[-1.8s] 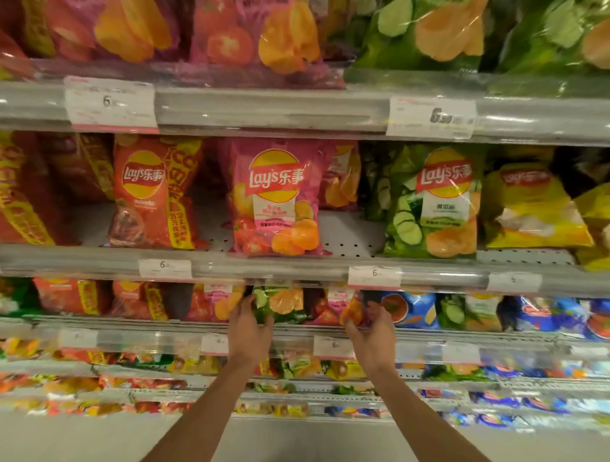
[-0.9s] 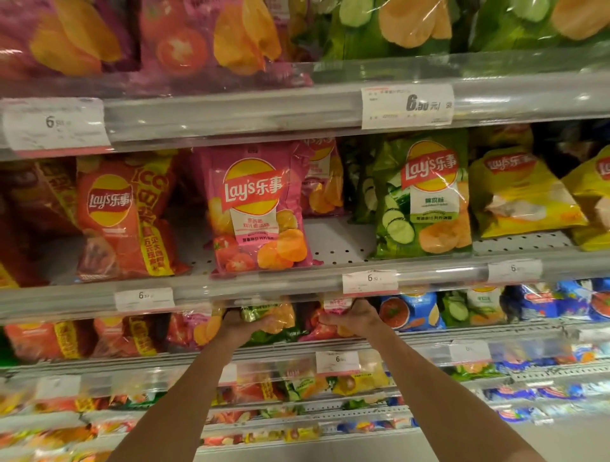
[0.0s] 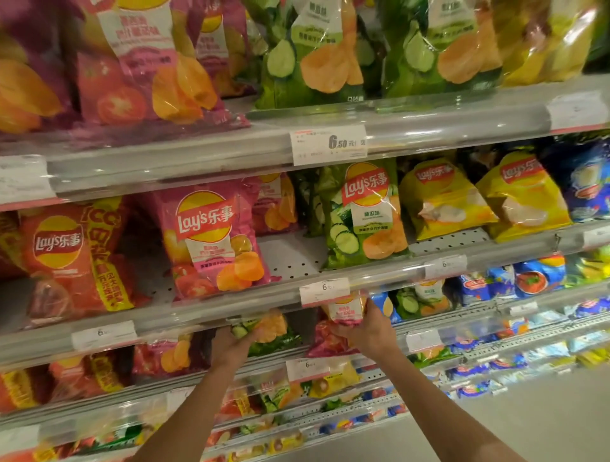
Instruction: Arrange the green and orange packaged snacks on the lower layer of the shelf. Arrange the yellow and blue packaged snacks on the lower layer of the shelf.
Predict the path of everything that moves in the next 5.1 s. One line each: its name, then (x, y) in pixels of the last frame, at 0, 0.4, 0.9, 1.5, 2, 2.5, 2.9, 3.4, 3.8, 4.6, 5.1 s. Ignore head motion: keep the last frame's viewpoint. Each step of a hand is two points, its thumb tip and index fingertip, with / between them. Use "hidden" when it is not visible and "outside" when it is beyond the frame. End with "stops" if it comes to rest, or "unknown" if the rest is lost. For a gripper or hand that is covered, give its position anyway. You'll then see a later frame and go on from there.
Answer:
green cucumber Lay's bag: (266, 332) (308, 325) (302, 325) (309, 323) stops
pink tomato Lay's bag: (340, 324) (379, 324) (349, 340) (242, 346) (228, 341) (227, 339) (234, 342) stops
green cucumber Lay's bag: (422, 299) (422, 299) (422, 299) (422, 299) (422, 299) (422, 299) (422, 299) (422, 299) (422, 299) (411, 301) (437, 295)
left hand: (263, 328)/(243, 332) (310, 324)/(288, 315) (309, 342)/(296, 324) (198, 406)/(190, 368) (192, 403)/(182, 364) (199, 399)/(186, 364) (240, 370)/(242, 359) (354, 328)/(343, 318) (380, 309)/(358, 308) (377, 305)/(368, 318) (380, 303)/(362, 314)
right hand: (327, 325)/(354, 307) (368, 342)/(387, 318) (340, 367)/(354, 339) (232, 356)/(254, 326) (216, 349)/(247, 323) (220, 355)/(258, 336) (289, 348)/(292, 344) (429, 318)/(431, 321) (434, 308)/(442, 296) (407, 300)/(417, 289) (431, 293)/(452, 286)

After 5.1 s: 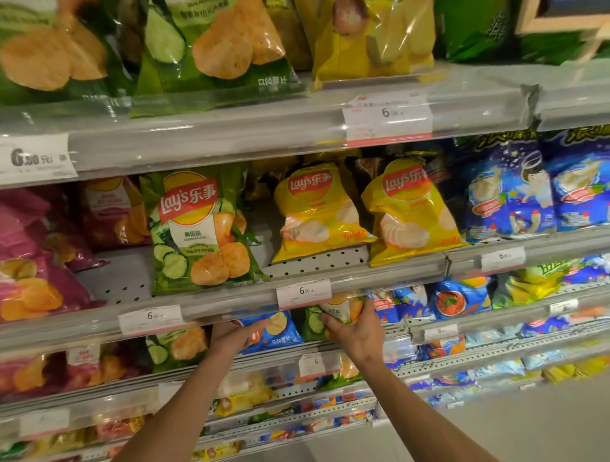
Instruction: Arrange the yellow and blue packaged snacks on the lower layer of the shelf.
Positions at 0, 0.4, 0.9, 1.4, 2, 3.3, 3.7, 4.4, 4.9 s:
blue Lay's bag: (267, 331) (302, 321) (335, 314) (294, 332) (336, 317) stops
green cucumber Lay's bag: (331, 317) (383, 322) (403, 339) (341, 346) (253, 331) stops
left hand: (269, 324)/(248, 335) (300, 313)/(280, 310) (344, 320)/(319, 309) (305, 348)/(295, 328) (216, 385)/(208, 360) (340, 350)/(339, 352) (396, 318)/(391, 313) (411, 297)/(392, 287) (404, 293)/(375, 301)
right hand: (321, 316)/(352, 307) (372, 339)/(400, 323) (392, 368)/(415, 346) (337, 372)/(355, 344) (244, 324)/(263, 313) (389, 342)/(390, 342) (479, 313)/(487, 311) (450, 297)/(457, 284) (453, 292)/(465, 280)

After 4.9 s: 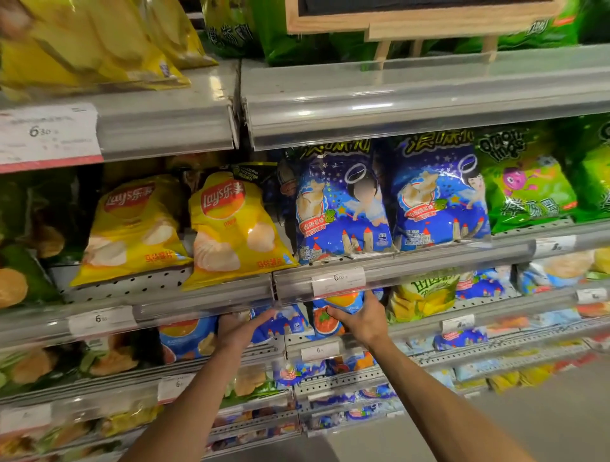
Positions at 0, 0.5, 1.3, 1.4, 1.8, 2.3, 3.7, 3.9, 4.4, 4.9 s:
dark blue Lonely God bag: (279, 321) (295, 318) (355, 303) (357, 303) (354, 301) (351, 311) stops
blue Lay's bag: (337, 313) (361, 323) (401, 356) (406, 355) (390, 353) (283, 341) (269, 327) stops
left hand: (276, 311)/(252, 318) (292, 312)/(267, 314) (353, 310)/(329, 297) (350, 309)/(332, 299) (327, 322)/(315, 308) (239, 398)/(232, 363) (291, 375)/(277, 359) (339, 377)/(335, 375) (436, 349)/(425, 344) (439, 298)/(407, 288)
right hand: (327, 310)/(349, 296) (354, 332)/(373, 312) (405, 379)/(411, 350) (410, 378)/(417, 350) (390, 379)/(401, 352) (279, 354)/(295, 331) (333, 352)/(345, 339) (399, 355)/(409, 348) (518, 336)/(525, 330) (489, 286)/(504, 267)

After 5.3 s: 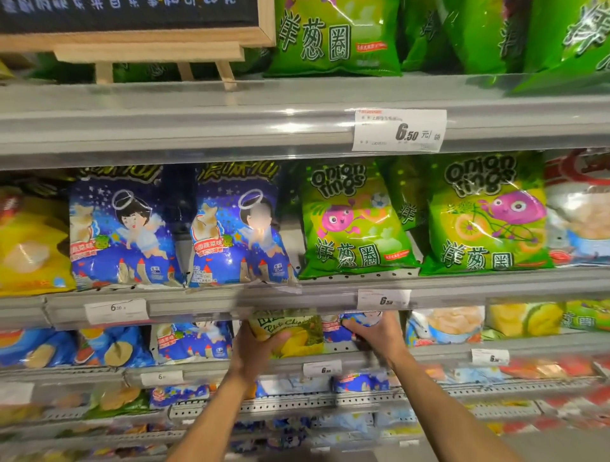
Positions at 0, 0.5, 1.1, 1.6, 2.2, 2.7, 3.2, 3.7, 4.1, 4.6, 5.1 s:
yellow-green durian chips bag: (288, 331) (287, 332) (282, 333) (364, 329) (372, 328) (379, 329) stops
dark blue Lonely God bag: (351, 325) (353, 328) (373, 348) (457, 360) (466, 365) (341, 367) (296, 333) (281, 332) (280, 333) stops
left hand: (287, 338)/(272, 318) (289, 338)/(281, 325) (284, 332)/(271, 324) (366, 326)/(355, 337) (376, 334)/(365, 328) (267, 377)/(259, 364) (254, 384)/(247, 357) (257, 382)/(247, 351) (258, 377)/(249, 351) (339, 377)/(336, 371) (446, 351)/(434, 343)
right hand: (342, 324)/(359, 322) (346, 321)/(367, 323) (370, 354)/(381, 337) (460, 392)/(466, 371) (472, 399)/(478, 371) (340, 396)/(352, 366) (293, 342)/(309, 317) (272, 338)/(291, 322) (286, 356)/(304, 332) (434, 375)/(440, 367) (553, 349)/(572, 345)

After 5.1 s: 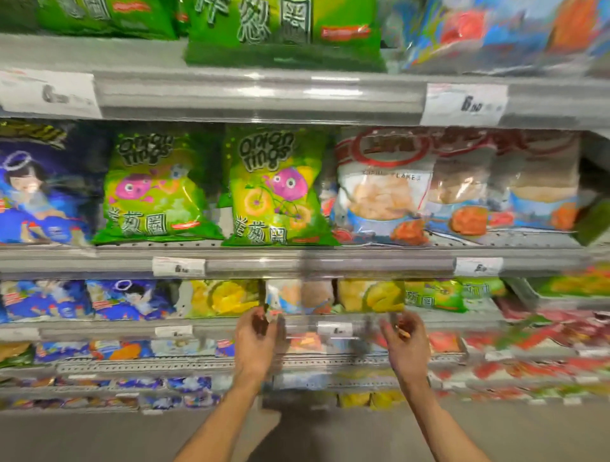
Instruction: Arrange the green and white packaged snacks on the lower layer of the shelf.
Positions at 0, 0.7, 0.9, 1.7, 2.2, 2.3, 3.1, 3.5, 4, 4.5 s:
white shrimp flakes bag: (299, 296) (301, 296) (300, 296) (310, 294) (360, 294) (371, 292) stops
yellow-green durian chips bag: (371, 295) (369, 296) (367, 296) (393, 302) (461, 323) (464, 325) (348, 334) (292, 309) (286, 296) (284, 296)
left hand: (274, 320)/(268, 313) (306, 299)/(272, 289) (304, 299)/(278, 286) (311, 297)/(294, 288) (358, 301)/(344, 292) (370, 296)/(354, 292) (286, 318)/(291, 312) (233, 361)/(228, 328) (237, 348)/(229, 314) (234, 353)/(231, 313)
right hand: (382, 324)/(394, 320) (364, 290)/(383, 278) (364, 289)/(380, 286) (391, 300)/(427, 292) (449, 342)/(467, 329) (451, 347)/(470, 333) (354, 359)/(364, 331) (293, 315)/(310, 293) (287, 296)/(307, 288) (286, 302)/(308, 282)

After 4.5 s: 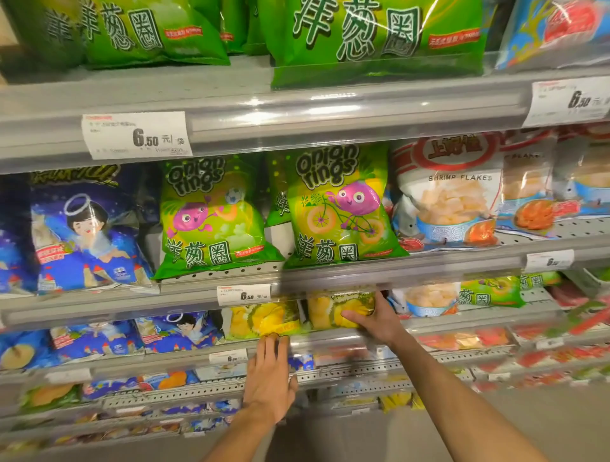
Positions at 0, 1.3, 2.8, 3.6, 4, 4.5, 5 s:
yellow-green durian chips bag: (340, 310) (343, 292) stops
orange tomato snack bag: (379, 352) (379, 352) (356, 354) (394, 349) (371, 351) (402, 347) (402, 347)
light blue corn sticks bag: hidden (401, 349) (404, 352) (455, 366) (419, 370) (341, 359) (331, 356)
left hand: (296, 373)/(286, 332) (336, 421)/(328, 413) (346, 341)/(336, 356) (401, 337)/(393, 348) (373, 360)/(366, 349) (295, 407)/(289, 376) (290, 415)/(286, 377)
right hand: (342, 315)/(357, 291) (421, 401)/(428, 396) (397, 343)/(417, 339) (448, 389)/(460, 372) (415, 390)/(424, 369) (340, 351)/(350, 344) (335, 351)/(343, 341)

